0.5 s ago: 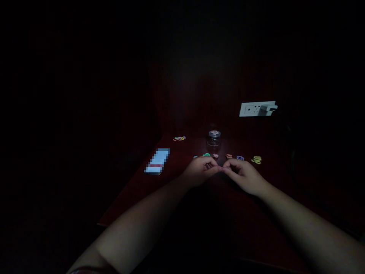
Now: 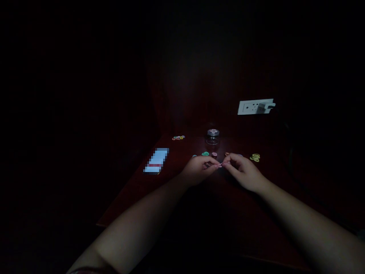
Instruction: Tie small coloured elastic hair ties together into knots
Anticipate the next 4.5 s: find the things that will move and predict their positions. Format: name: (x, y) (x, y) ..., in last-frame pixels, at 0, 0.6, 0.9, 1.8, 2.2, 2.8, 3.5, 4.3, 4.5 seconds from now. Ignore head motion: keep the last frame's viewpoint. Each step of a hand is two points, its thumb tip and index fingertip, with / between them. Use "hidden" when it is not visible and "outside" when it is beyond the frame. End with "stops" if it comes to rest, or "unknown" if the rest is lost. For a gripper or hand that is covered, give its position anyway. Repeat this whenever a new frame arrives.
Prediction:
right hand: (223, 163)/(224, 167) (223, 164)/(224, 168) (222, 166)/(223, 170) (222, 164)/(224, 170) (222, 164)/(225, 171) (221, 166)/(222, 169) (222, 166)/(220, 166) (221, 169)/(220, 170) (220, 170)/(220, 171)

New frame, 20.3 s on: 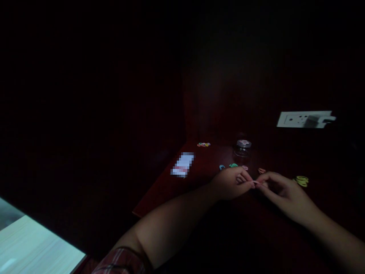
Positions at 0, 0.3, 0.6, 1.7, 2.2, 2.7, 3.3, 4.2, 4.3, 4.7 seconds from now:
pink hair tie: (255, 183) (254, 182) (254, 182) (255, 182) (251, 177) (246, 166) (242, 166) (244, 168) stops
left hand: (256, 186)/(252, 183) (257, 189)/(252, 185) (257, 186)/(252, 185) (256, 188)/(253, 185) (250, 177)/(248, 175) (244, 164)/(242, 164) (242, 164)/(241, 163) (244, 163)/(243, 163) (245, 166)/(244, 163) (245, 172)/(246, 168)
right hand: (256, 186)/(256, 185) (255, 185)/(256, 186) (256, 185)/(257, 186) (258, 182)/(258, 185) (256, 184)/(257, 189) (249, 194)/(263, 200) (249, 198)/(260, 203) stops

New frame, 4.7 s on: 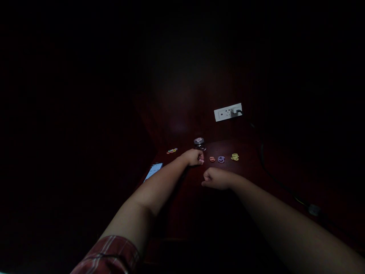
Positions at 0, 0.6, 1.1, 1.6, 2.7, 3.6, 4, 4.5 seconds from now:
left hand: (202, 164)/(202, 161) (202, 160)/(203, 159) (205, 164)/(203, 161) (203, 163)/(204, 160) (172, 152)/(170, 150) (197, 160)/(198, 161) (201, 166)/(202, 167) (202, 168)/(203, 166)
right hand: (203, 186)/(210, 186) (202, 185)/(210, 185) (203, 184)/(210, 184) (203, 184)/(210, 184) (206, 185)/(211, 186) (201, 176)/(202, 171) (199, 168)/(203, 169) (201, 165)/(205, 166)

